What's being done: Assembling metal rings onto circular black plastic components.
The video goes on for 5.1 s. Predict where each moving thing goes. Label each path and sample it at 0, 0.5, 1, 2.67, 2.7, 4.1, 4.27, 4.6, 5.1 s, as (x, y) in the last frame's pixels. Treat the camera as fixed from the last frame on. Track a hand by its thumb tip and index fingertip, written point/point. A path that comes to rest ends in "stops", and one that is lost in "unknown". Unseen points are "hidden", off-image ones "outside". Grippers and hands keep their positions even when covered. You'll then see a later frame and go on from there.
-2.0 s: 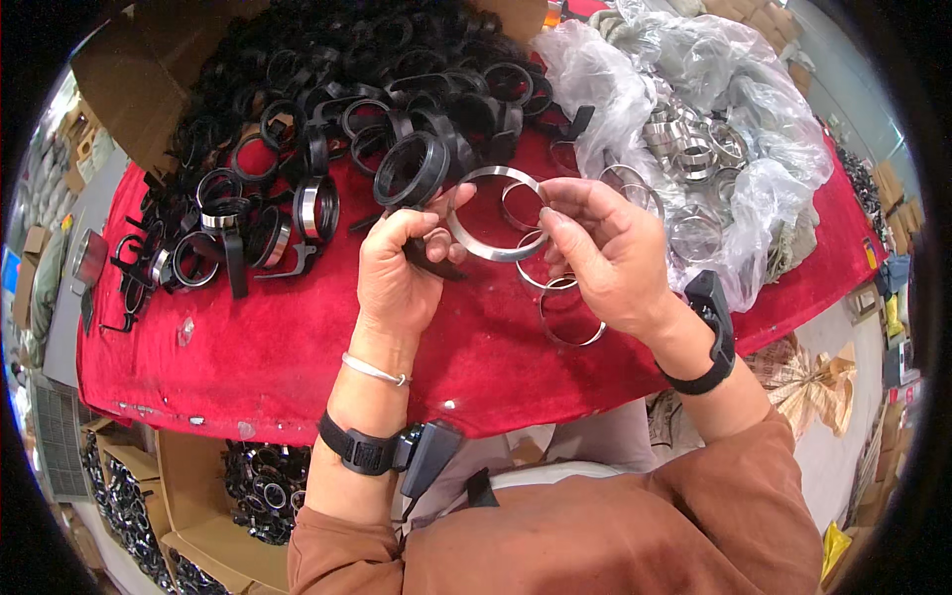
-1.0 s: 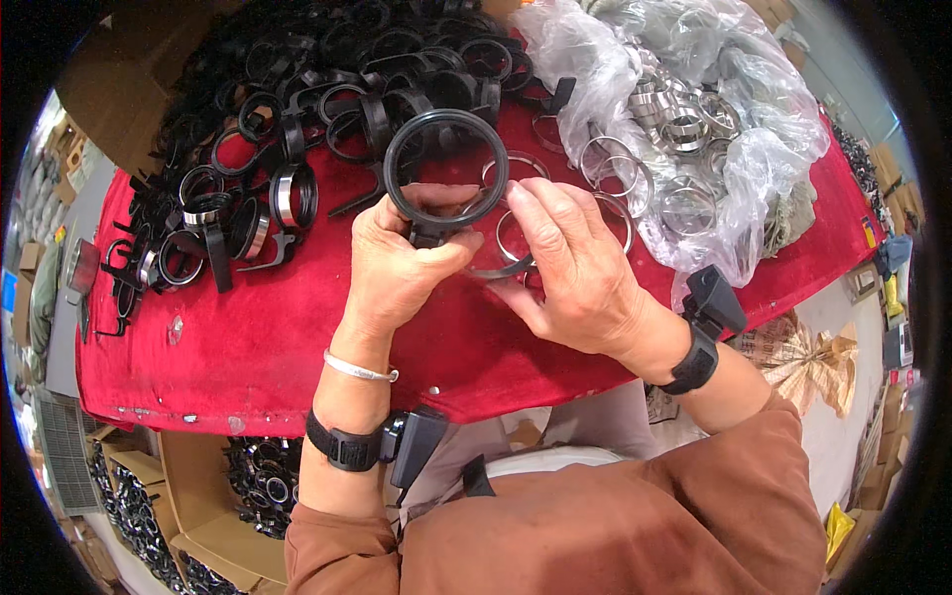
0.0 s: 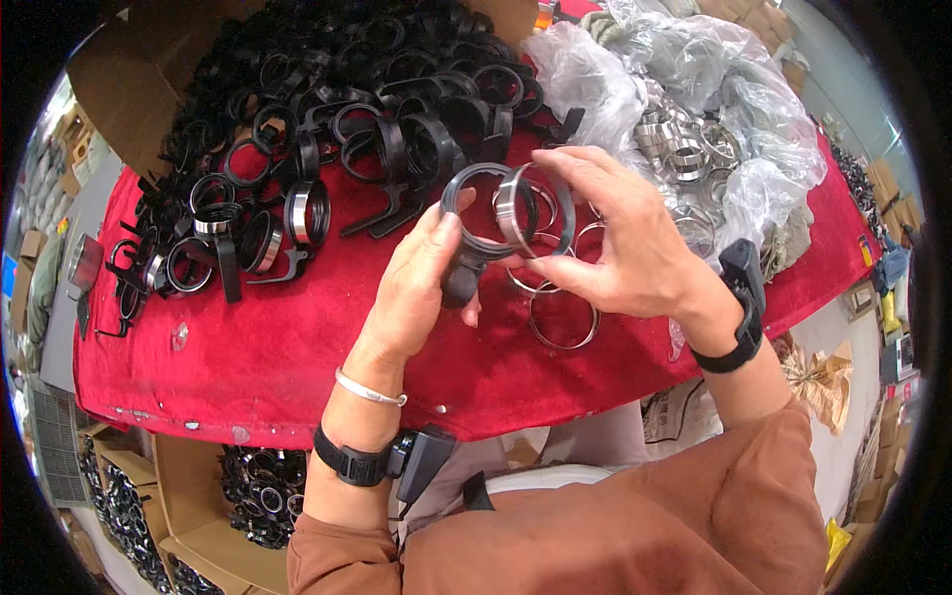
black plastic ring with handle: (488, 211) (502, 218) (513, 232) (223, 166) stops
shiny metal ring: (534, 211) (512, 218) (514, 232) (226, 159) stops
black plastic ring with handle: (367, 155) (367, 155) (367, 155) (465, 215) (466, 214) (512, 278) (517, 282) (525, 289) (513, 284)
shiny metal ring: (537, 265) (537, 265) hidden (527, 284) (524, 283) (547, 271) (542, 284) (534, 291) (513, 284)
left hand: (442, 211)/(477, 198) (466, 234)/(483, 190) (506, 251)/(515, 243) (475, 229)/(477, 239) (477, 232)/(484, 244) (498, 289)/(484, 256) (505, 303)/(502, 269) (506, 297)/(512, 281) (481, 295)/(493, 283)
right hand: (547, 257)/(551, 157) (528, 254)/(515, 167) (540, 150)/(536, 218) (557, 305)/(524, 247) (561, 308)/(519, 258) (563, 308)/(542, 216) (564, 317)/(532, 224) (552, 333)/(528, 241) (527, 207)/(519, 270)

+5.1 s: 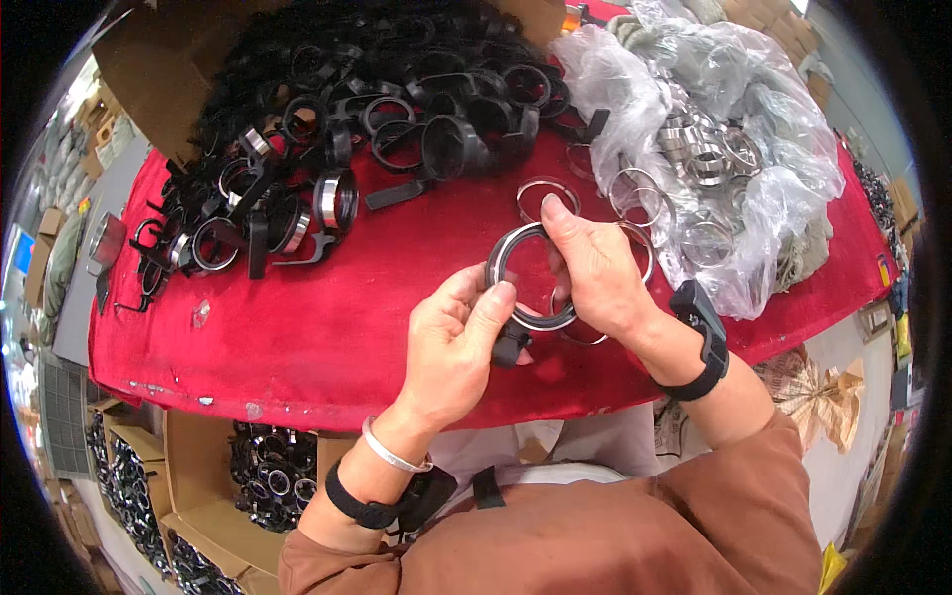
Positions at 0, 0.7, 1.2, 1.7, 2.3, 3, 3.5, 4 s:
black plastic ring with handle: (533, 277) (305, 162) (305, 162) (305, 162) (305, 162) (305, 162) (305, 162) hidden
shiny metal ring: (533, 277) (303, 171) (303, 171) (303, 171) (303, 171) (303, 171) (303, 171) hidden
black plastic ring with handle: (445, 147) (455, 176) (479, 225) (479, 252) (528, 235) (525, 276) (541, 290) hidden
shiny metal ring: (585, 311) (585, 311) (579, 309) (549, 322) (528, 334) (547, 275) (541, 290) hidden
left hand: (501, 284)/(513, 274) (439, 221)/(424, 180) (505, 268)/(496, 272) (509, 317)/(513, 307) (516, 316)/(518, 289) (498, 300)/(499, 259) (525, 307)/(524, 292) (286, 133)/(233, 98)
right hand: (549, 201)/(539, 263) (479, 178)/(480, 141) (562, 337)/(595, 277) (554, 363)/(599, 293) (568, 361)/(551, 305) (551, 326)/(568, 231) (570, 219)/(553, 261) (443, 154)/(478, 139)

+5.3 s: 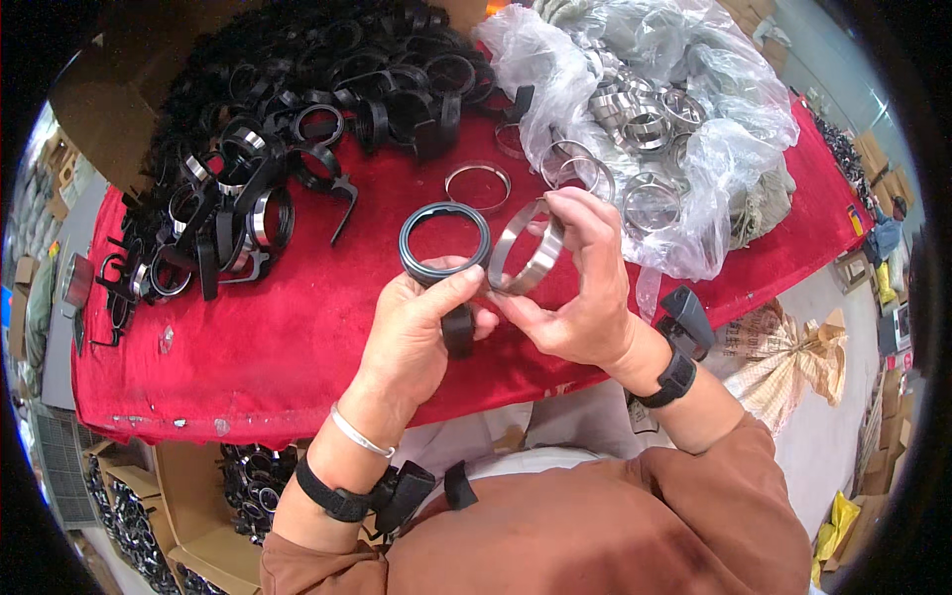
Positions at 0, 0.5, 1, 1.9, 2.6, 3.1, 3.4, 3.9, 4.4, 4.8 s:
black plastic ring with handle: (445, 242) (444, 215) (472, 225) (485, 260) (233, 146) (238, 152) stops
shiny metal ring: (525, 247) (511, 303) (503, 316) (484, 260) (237, 143) (252, 148) stops
black plastic ring with handle: (314, 167) (314, 167) (314, 167) (314, 167) (335, 161) (361, 211) (359, 210) (383, 216) (429, 255) (428, 259)
shiny metal ring: (478, 187) (478, 187) (478, 187) (478, 187) (478, 187) (477, 190) (459, 237) (457, 232) (451, 251) (436, 258)
left hand: (468, 266)/(470, 264) (475, 291)/(451, 255) (476, 290)/(467, 260) (462, 267)/(464, 227) (254, 128)/(258, 156) (368, 236)/(393, 234) (408, 235)/(405, 219) (420, 244)/(427, 243) (389, 254)/(401, 219) (418, 278)/(399, 224)
right hand: (509, 289)/(554, 201) (534, 340)/(535, 282) (545, 343)/(514, 276) (495, 300)/(503, 200) (363, 235)/(367, 212) (470, 208)/(501, 151) (479, 212)/(448, 224) (478, 275)/(456, 179) (463, 301)/(453, 199) (442, 298)/(446, 207)

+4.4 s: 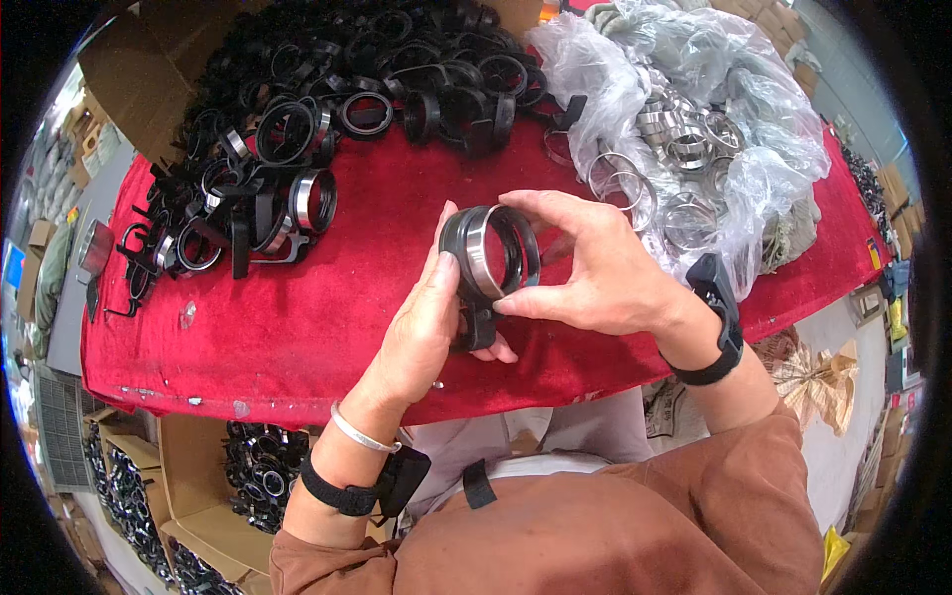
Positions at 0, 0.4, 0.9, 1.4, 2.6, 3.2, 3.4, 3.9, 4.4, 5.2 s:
black plastic ring with handle: (479, 254) (477, 258) (282, 132) (227, 138) stops
shiny metal ring: (503, 253) (487, 258) (277, 132) (231, 139) stops
black plastic ring with handle: (421, 118) (421, 118) (421, 118) (409, 122) (509, 214) (520, 173) (485, 178) (481, 192) (503, 236) (408, 193)
shiny metal ring: hidden hidden hidden hidden (582, 240) (531, 271) (534, 266) (539, 284) (529, 234) (408, 193)
left hand: (442, 249)/(450, 215) (473, 276)/(451, 220) (280, 157)/(283, 179) (369, 175)/(336, 139) (534, 253)/(536, 249) (530, 251)/(511, 210) (504, 248)/(486, 214) (502, 246)/(492, 226) (474, 262)/(497, 236) (388, 205)/(392, 224)
right hand: (511, 303)/(508, 201) (497, 299)/(503, 208) (415, 182)/(409, 159) (425, 111)/(428, 102) (566, 281)/(608, 196) (556, 304)/(563, 254) (565, 283)/(569, 262) (547, 323)/(561, 231) (534, 290)/(545, 196) (470, 175)/(489, 191)

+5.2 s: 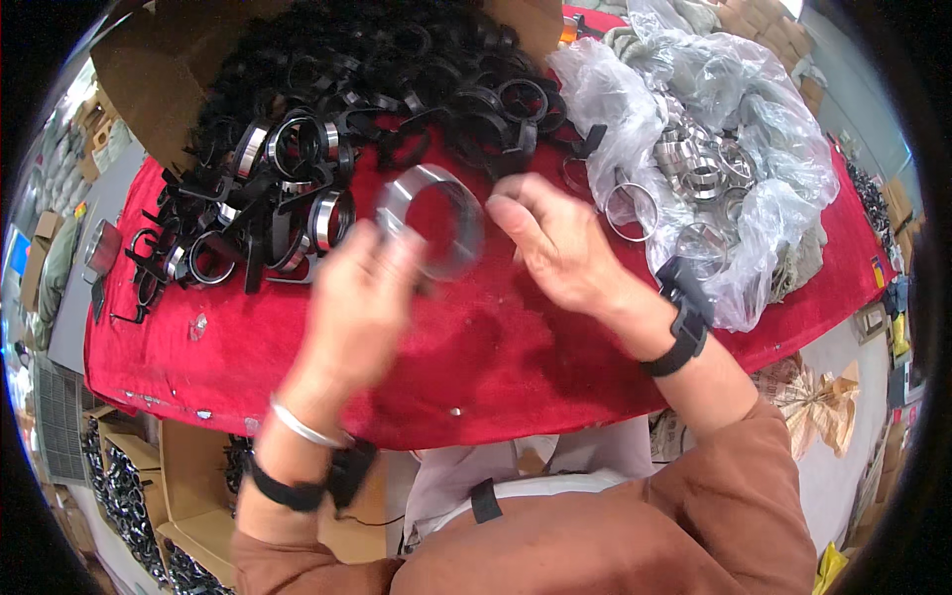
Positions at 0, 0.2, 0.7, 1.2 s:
black plastic ring with handle: (430, 222) (391, 249) (295, 325) (295, 325)
shiny metal ring: (430, 222) (391, 250) (296, 327) (296, 327)
black plastic ring with handle: (479, 138) (474, 140) (417, 169) (456, 201)
left hand: (412, 236)/(414, 253) (263, 109)/(215, 93) (402, 183)/(441, 187) (473, 247)/(475, 236)
right hand: (494, 206)/(510, 220) (500, 180)/(489, 151) (560, 230)/(593, 195) (571, 289)/(570, 223)

